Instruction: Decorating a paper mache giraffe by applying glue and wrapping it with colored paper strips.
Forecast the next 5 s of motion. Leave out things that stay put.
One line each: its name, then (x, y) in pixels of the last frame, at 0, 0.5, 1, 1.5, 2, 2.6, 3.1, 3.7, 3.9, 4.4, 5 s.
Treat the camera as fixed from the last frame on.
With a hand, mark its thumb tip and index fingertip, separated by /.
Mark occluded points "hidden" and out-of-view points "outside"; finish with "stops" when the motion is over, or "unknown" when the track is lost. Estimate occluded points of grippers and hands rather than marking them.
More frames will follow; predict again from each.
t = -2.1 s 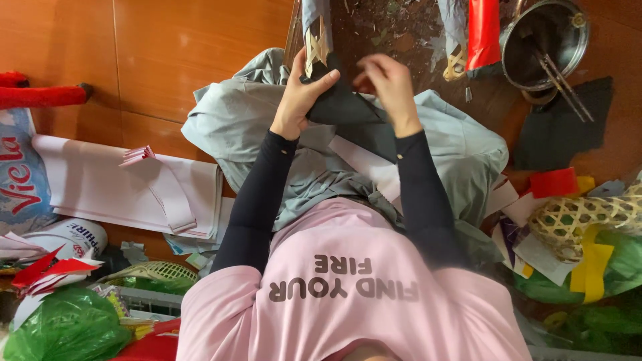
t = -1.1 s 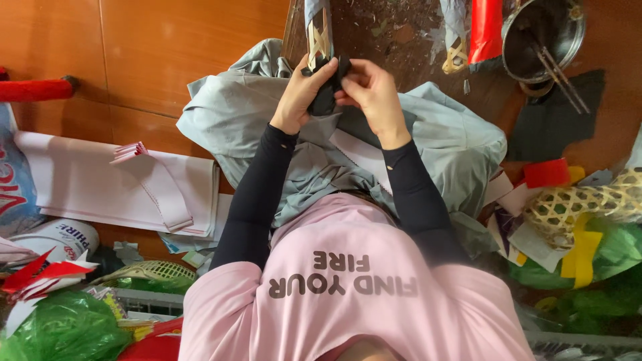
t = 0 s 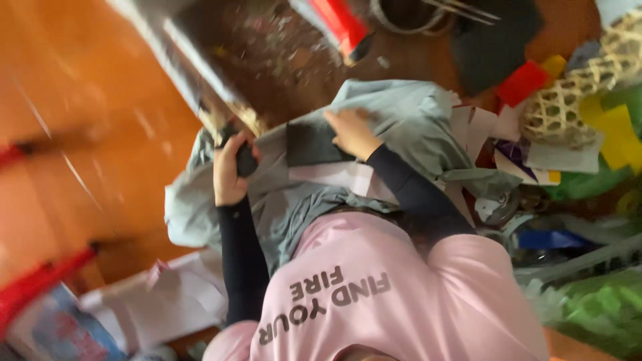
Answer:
paper mache giraffe on bamboo frame: (160, 45) outside outside outside outside outside outside outside outside outside outside
small black paper piece: (242, 155) (239, 167) (240, 166) (245, 167) (244, 168) stops
black paper sheet: (313, 142) (432, 88) (494, 67) (474, 83) stops
long red paper strip with white back: (336, 176) (336, 176) (336, 176) (336, 176) (336, 176) (310, 179) (337, 131) (337, 138) (337, 139) (362, 121) (405, 55)
left hand: (241, 133)/(237, 121) (233, 146)/(234, 131) (234, 144)/(233, 133) (236, 144)/(237, 136) (235, 144)/(237, 136) (233, 143)/(235, 136) stops
right hand: (332, 140)/(326, 115) (460, 95)/(462, 95) (492, 85)/(504, 67) (364, 137)/(366, 130) (335, 183)/(321, 160) (334, 167)/(327, 163) (352, 123)/(352, 120) (344, 132)/(343, 128) (343, 133)/(344, 128) (374, 106)/(374, 106) (414, 1)/outside

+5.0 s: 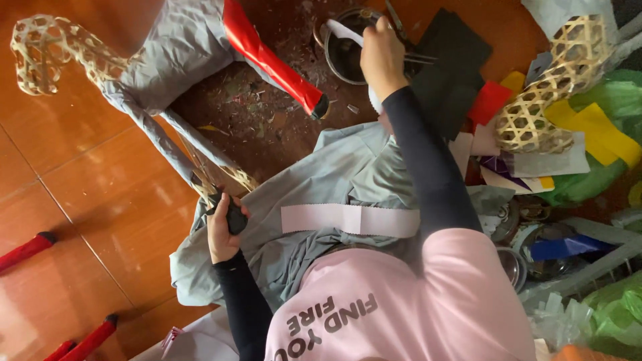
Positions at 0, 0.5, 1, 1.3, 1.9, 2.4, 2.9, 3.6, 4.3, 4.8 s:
paper mache giraffe on bamboo frame: (176, 55) (183, 51) (178, 48) (180, 50) (186, 49) (180, 51) (166, 174) stops
long red paper strip with white back: (373, 85) (397, 119) (402, 121) (407, 130) (322, 182) (302, 189) (199, 219) (131, 235) (150, 220) (156, 219)
left hand: (224, 195)/(224, 187) (225, 194)/(226, 184) (224, 190)/(227, 185) (225, 189)/(227, 181) (216, 196)/(222, 177) (198, 235)/(220, 205) (215, 220)/(219, 222) (222, 211)/(226, 213) (224, 202)/(213, 197) (241, 190)/(222, 183)
right hand: (365, 42)/(369, 40) (337, 88)/(344, 70) (325, 75)/(330, 65) (340, 64)/(333, 42) (240, 209)/(213, 207) (247, 218)/(224, 222) (274, 224)/(277, 227) (233, 178)/(236, 172) (251, 168)/(249, 166) (251, 171)/(248, 170)

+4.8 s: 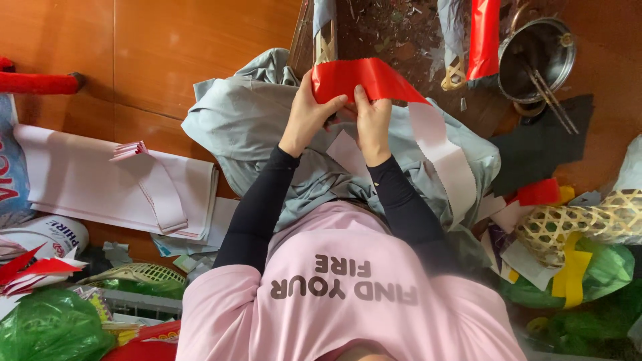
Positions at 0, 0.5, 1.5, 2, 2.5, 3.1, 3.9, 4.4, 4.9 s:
paper mache giraffe on bamboo frame: (325, 20) (323, 22) (326, 1) (322, 3) (313, 2) (318, 7) outside outside (339, 8)
small black paper piece: hidden hidden (321, 120) (319, 117) hidden hidden (324, 117) (314, 122) (304, 125)
long red paper strip with white back: (391, 82) (388, 98) (299, 76) (275, 71) (416, 37) (369, 59) (378, 81) (293, 50) (370, 22)
left hand: (343, 96)/(326, 69) (339, 94)/(321, 65) (288, 97)/(294, 109) (255, 63)/(258, 60) (373, 55)/(393, 9) (328, 80)/(306, 56) (333, 95)/(312, 49) (285, 32)/outside (357, 25)/outside
right hand: (359, 86)/(354, 80) (322, 73)/(316, 83) (322, 66)/(305, 55) (317, 69)/(306, 61) (337, 87)/(336, 64) (334, 75)/(329, 78) (313, 43)/(303, 44) (313, 46)/(309, 47) (325, 56)/(322, 61)

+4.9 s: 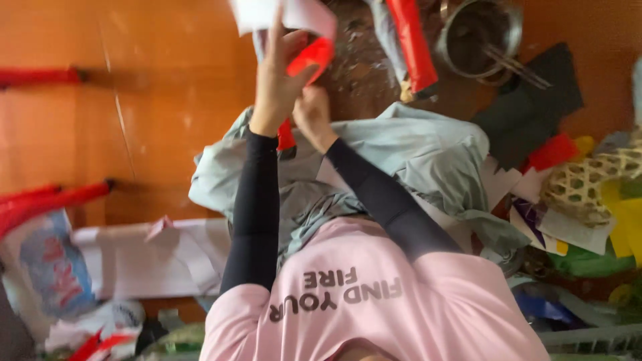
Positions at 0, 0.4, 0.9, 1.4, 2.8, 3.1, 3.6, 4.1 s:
paper mache giraffe on bamboo frame: (276, 50) (273, 39) (277, 34) outside outside outside outside outside
small black paper piece: (288, 153) (291, 147) (302, 146) (297, 156) (298, 153) (304, 162) (306, 167) (314, 165)
long red paper strip with white back: (309, 50) (312, 76) (290, 88) (249, 74) (269, 89) (244, 73) (266, 58) (290, 116)
left hand: (295, 58)/(271, 12) (293, 87)/(277, 74) (300, 91)/(279, 72) (233, 52)/(185, 34) (288, 94)/(237, 64) (207, 39)/(157, 20) (259, 61)/(237, 48) (281, 73)/(255, 54)
right hand: (286, 90)/(286, 94) (304, 84)/(299, 86) (276, 67)/(279, 75) (267, 72)/(266, 79) (249, 55)/(248, 65) (245, 74)/(249, 48) (277, 57)/(271, 62) (243, 56)/(253, 64)

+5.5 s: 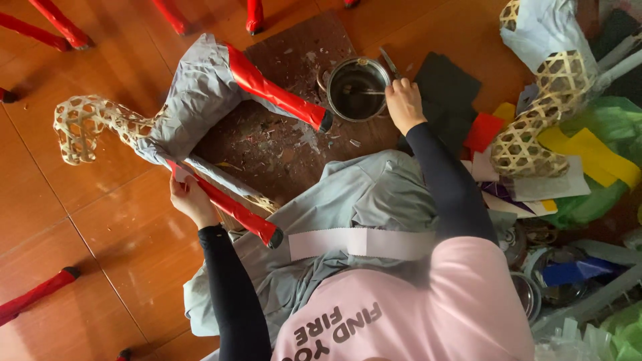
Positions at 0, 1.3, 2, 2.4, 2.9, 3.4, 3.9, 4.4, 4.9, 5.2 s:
paper mache giraffe on bamboo frame: (193, 100) (128, 155) (99, 180) (98, 179) (99, 177) (114, 152) (126, 138) (148, 109) (162, 99) (150, 118)
small black paper piece: (276, 239) (290, 239) (301, 236) (298, 236) (290, 231) (293, 231) (292, 231) (290, 228) (284, 231) (281, 236)
long red paper strip with white back: (223, 204) (232, 203) (250, 198) (246, 199) (240, 196) (239, 195) (245, 195) (242, 196) (236, 195) (229, 196)
thin glue stick: (377, 92) hidden (205, 175) (266, 148) (332, 119) (390, 94) stops
left hand: (186, 175)/(182, 168) (178, 188)/(176, 179) (201, 191)/(178, 175) (195, 188)/(176, 172) (166, 179)/(152, 165) (168, 182)/(170, 167) (201, 166)/(186, 169) (204, 168)/(179, 167) (203, 205)/(208, 193) (162, 174)/(187, 152)
right hand: (391, 95)/(391, 93) (311, 133)/(306, 132) (234, 176)/(223, 173) (268, 130)/(255, 118) (327, 113)/(329, 106) (197, 166)/(206, 165) (208, 159)/(211, 159) (179, 171)/(184, 166) (180, 160)/(180, 162) (234, 211)/(229, 206)

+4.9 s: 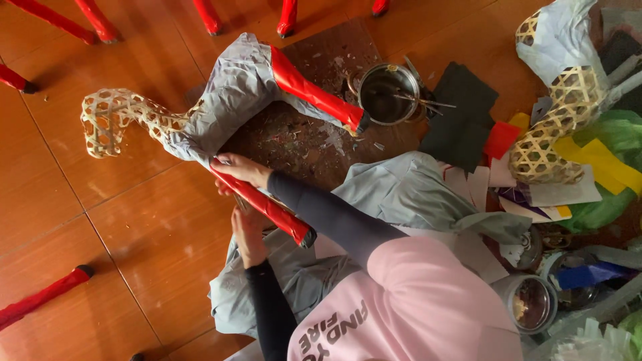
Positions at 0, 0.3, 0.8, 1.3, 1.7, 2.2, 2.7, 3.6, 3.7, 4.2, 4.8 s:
paper mache giraffe on bamboo frame: (231, 98) (234, 110) (268, 118) (229, 113) (218, 304) (160, 226) (167, 230) (202, 171) (202, 171) (202, 171) (219, 154)
small black paper piece: (308, 239) (306, 243) (304, 241) (306, 231) (300, 230) (293, 229) (286, 227) (281, 222) (281, 222) (281, 222) (294, 225)
long red paper strip with white back: (261, 203) (256, 203) (254, 202) (206, 196) (218, 166) (262, 197) (253, 192) (245, 183) (245, 183) (245, 183) (256, 187)
left hand: (234, 210)/(237, 199) (196, 179)/(219, 158) (206, 182)/(210, 171) (247, 228)/(247, 216) (230, 316)/(206, 255) (233, 213)/(232, 204) (224, 207)/(242, 195) (279, 243)/(286, 254) (275, 241)/(283, 251) (272, 237)/(280, 243) (227, 228)/(244, 215)
right hand: (213, 166)/(211, 168) (266, 215)/(259, 211) (270, 228)/(265, 217) (277, 231)/(248, 223) (290, 224)/(273, 196) (293, 236)/(292, 221) (341, 192)/(343, 194) (452, 309)/(414, 317) (497, 337)/(466, 358) (509, 331)/(484, 329) (456, 166)/(463, 172)

